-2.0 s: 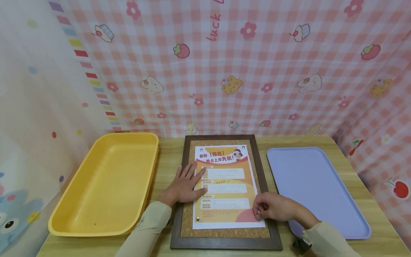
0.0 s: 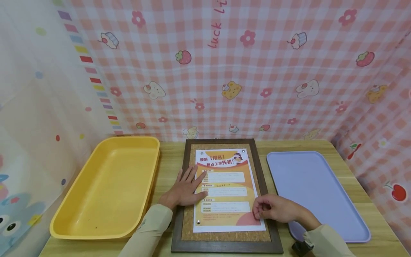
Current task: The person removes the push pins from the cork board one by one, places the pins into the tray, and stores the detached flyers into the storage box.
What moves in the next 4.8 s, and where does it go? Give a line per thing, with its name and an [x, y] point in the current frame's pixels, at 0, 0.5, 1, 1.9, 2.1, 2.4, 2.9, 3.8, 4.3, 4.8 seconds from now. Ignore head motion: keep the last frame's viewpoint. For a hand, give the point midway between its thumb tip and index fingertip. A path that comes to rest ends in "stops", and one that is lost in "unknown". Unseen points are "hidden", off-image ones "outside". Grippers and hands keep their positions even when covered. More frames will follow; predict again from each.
right hand: [252, 212] [252, 209] [256, 194] [271, 165] [273, 162] [276, 159] [278, 158] [275, 164] [274, 167] [273, 168]

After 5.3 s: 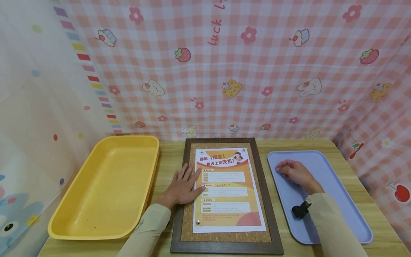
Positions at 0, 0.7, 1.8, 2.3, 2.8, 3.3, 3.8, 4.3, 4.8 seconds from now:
right hand: [273, 166] [266, 164] [234, 178] [221, 189] [213, 196] [206, 207] [202, 218] [200, 221] [199, 220]

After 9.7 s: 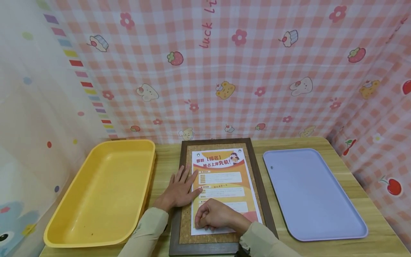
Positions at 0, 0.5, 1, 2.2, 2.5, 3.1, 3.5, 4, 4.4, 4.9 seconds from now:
right hand: [196, 221] [197, 220] [199, 219] [231, 192] [237, 188] [249, 181] [256, 177] [266, 172] [271, 170] [272, 170]

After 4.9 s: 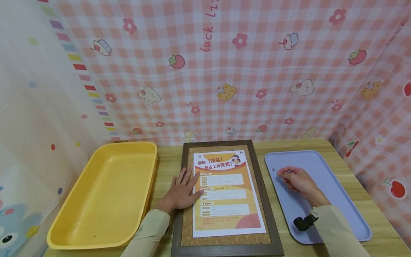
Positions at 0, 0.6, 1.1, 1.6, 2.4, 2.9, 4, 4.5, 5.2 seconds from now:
right hand: [273, 172] [274, 173] [273, 173] [273, 173] [273, 172] [272, 169] [253, 156] [245, 152] [240, 150]

